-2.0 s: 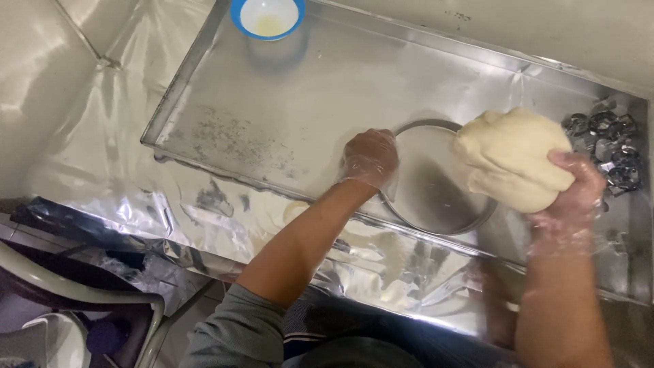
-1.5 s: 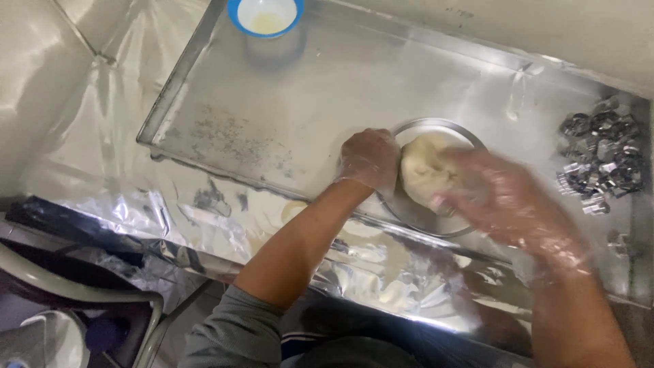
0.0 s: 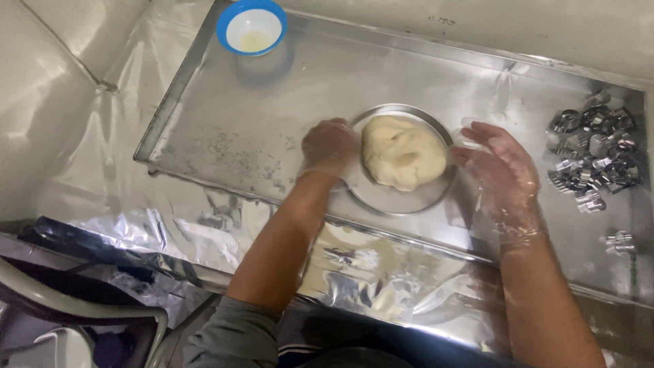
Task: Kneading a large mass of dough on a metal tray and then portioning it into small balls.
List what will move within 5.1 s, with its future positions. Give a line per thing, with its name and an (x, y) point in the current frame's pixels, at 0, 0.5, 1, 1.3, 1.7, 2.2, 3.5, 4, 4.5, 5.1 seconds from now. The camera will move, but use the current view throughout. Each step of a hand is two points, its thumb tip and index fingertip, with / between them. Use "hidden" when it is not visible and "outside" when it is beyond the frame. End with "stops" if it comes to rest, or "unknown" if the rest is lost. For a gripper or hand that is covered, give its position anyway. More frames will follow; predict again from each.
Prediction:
large mass of dough: (403, 152) (320, 124) (302, 121) (305, 120) (294, 121) (290, 119) (272, 118) (277, 123) (276, 122) (270, 121)
round metal plate: (399, 158) (320, 131) (300, 128) (305, 128) (294, 129) stops
left hand: (342, 129)/(338, 141) (264, 117)/(256, 115) (267, 93)/(256, 79) (253, 124)/(246, 116) (237, 122)/(236, 121) (300, 141)/(282, 85) (318, 139)/(314, 92) (328, 138)/(317, 106) (327, 137)/(317, 101) (319, 131)/(325, 102)
right hand: (468, 148)/(462, 122) (452, 155)/(446, 150) (446, 157)/(441, 156) (438, 160)/(434, 162) (443, 158)/(444, 170) (407, 170)/(413, 143) (319, 127)/(314, 128) (340, 123)/(323, 94) (328, 131)/(329, 135) (331, 132)/(332, 121)

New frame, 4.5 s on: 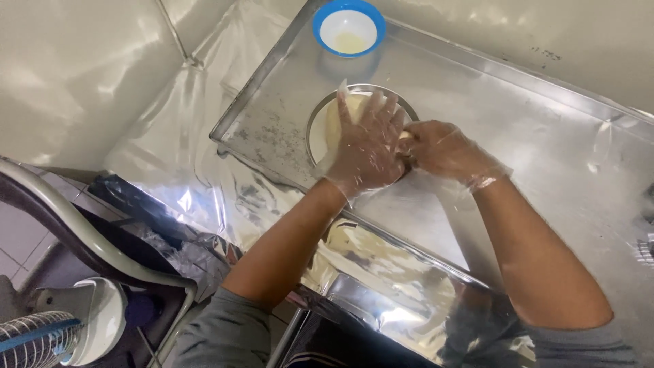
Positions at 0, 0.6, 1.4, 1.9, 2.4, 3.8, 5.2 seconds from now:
large mass of dough: (360, 128) (358, 127) (358, 127) (359, 128) (359, 126) (377, 135) (377, 135)
small dough ball: hidden hidden hidden hidden hidden (557, 213) (525, 225)
left hand: (406, 153)/(402, 113) (397, 145)/(409, 116) (398, 141)/(397, 117) (406, 157)/(402, 115) (401, 146)/(407, 124) (473, 155)/(475, 127) (533, 228)/(537, 225)
right hand: (404, 146)/(402, 150) (415, 150)/(417, 138) (400, 157)/(405, 149) (407, 161)/(409, 160) (417, 155)/(406, 130) (555, 222)/(554, 207) (540, 238)/(533, 236)

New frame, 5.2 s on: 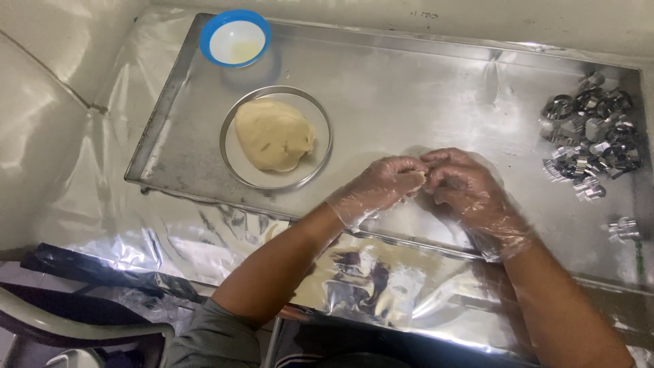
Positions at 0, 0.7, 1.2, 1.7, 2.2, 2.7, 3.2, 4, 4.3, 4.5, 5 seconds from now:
small dough ball: (420, 179) hidden hidden hidden hidden (432, 159) (419, 159) (397, 143) (400, 144) (403, 143) (417, 156)
left hand: (426, 180)/(432, 176) (443, 205)/(435, 203) (484, 245)/(471, 213) (468, 225)/(453, 234) (455, 192)/(468, 193) (400, 143)/(429, 140) (429, 162)/(431, 155) (425, 135)/(412, 151) (430, 131)/(413, 150) (439, 135)/(418, 150) (432, 136)/(442, 136)
right hand: (435, 187)/(429, 187) (466, 153)/(502, 107) (465, 140)/(546, 114) (447, 138)/(491, 107) (482, 129)/(486, 122) (421, 169)/(424, 141) (422, 173)/(426, 149) (396, 205)/(397, 196) (398, 207)/(401, 204) (394, 217)/(394, 217) (386, 227)/(389, 217)

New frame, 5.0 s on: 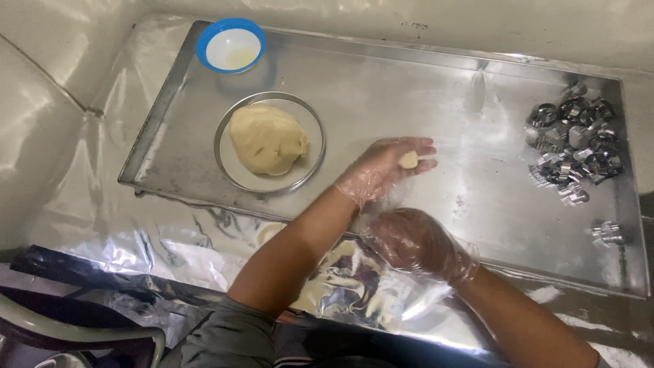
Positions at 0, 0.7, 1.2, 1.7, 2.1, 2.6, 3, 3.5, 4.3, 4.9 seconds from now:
small dough ball: (409, 159) (409, 169) (424, 155) (412, 164) (406, 162) (363, 134) (365, 135) (376, 129) (413, 173) (420, 175)
left hand: (423, 139)/(433, 141) (376, 125)/(401, 116) (384, 141)/(423, 148) (392, 144)/(429, 147) (407, 144)/(418, 139) (348, 124)/(357, 112) (344, 124)/(355, 113) (343, 118)/(370, 100) (407, 145)/(432, 145) (422, 164)/(429, 165)
right hand: (378, 228)/(381, 218) (406, 183)/(418, 163) (422, 172)/(426, 145) (408, 187)/(419, 150) (399, 183)/(424, 141) (392, 205)/(402, 184) (367, 224)/(376, 212) (369, 226)/(361, 215) (402, 190)/(415, 144) (410, 187)/(422, 154)

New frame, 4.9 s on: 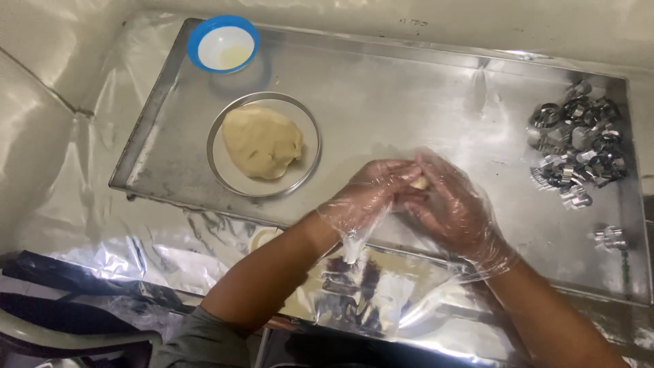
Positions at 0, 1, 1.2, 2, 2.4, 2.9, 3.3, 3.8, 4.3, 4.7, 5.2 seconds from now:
small dough ball: (419, 182) (415, 186) (434, 172) (417, 166) (410, 163) (407, 164) (406, 166) (398, 171) (392, 177) stops
left hand: (420, 171)/(428, 171) (407, 160)/(422, 179) (401, 153)/(426, 166) (385, 144)/(430, 161) (357, 139)/(404, 135) (379, 146)/(433, 157) (354, 138)/(406, 131) (377, 143)/(428, 141) (349, 136)/(385, 117) (380, 143)/(434, 162) (353, 135)/(400, 124)
right hand: (408, 194)/(421, 161) (402, 196)/(416, 165) (427, 183)/(435, 159) (393, 226)/(393, 176) (401, 219)/(401, 173) (388, 231)/(388, 171) (393, 212)/(407, 157) (388, 243)/(380, 193) (388, 228)/(390, 180) (386, 220)/(392, 165) (393, 231)/(391, 178)

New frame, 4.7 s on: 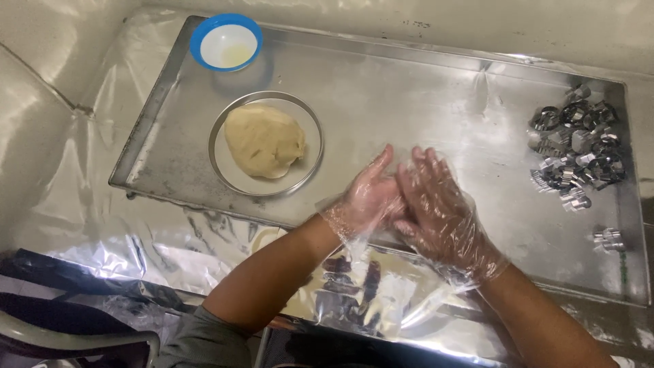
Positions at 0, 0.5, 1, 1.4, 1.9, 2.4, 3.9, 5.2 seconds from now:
small dough ball: (395, 177) (394, 177) (421, 181) (410, 169) (427, 188) (419, 183) (415, 182) (422, 186)
left hand: (385, 144)/(439, 164) (357, 136)/(404, 125) (382, 145)/(445, 161) (368, 138)/(410, 132) (395, 154)/(424, 151) (422, 170)/(427, 172) (427, 183)/(432, 176) (437, 179)/(437, 182)
right hand: (390, 221)/(396, 166) (397, 232)/(395, 178) (406, 203)/(423, 149) (411, 197)/(425, 153) (405, 194)/(424, 172) (408, 195)/(428, 157) (409, 198)/(420, 165) (421, 195)/(423, 174)

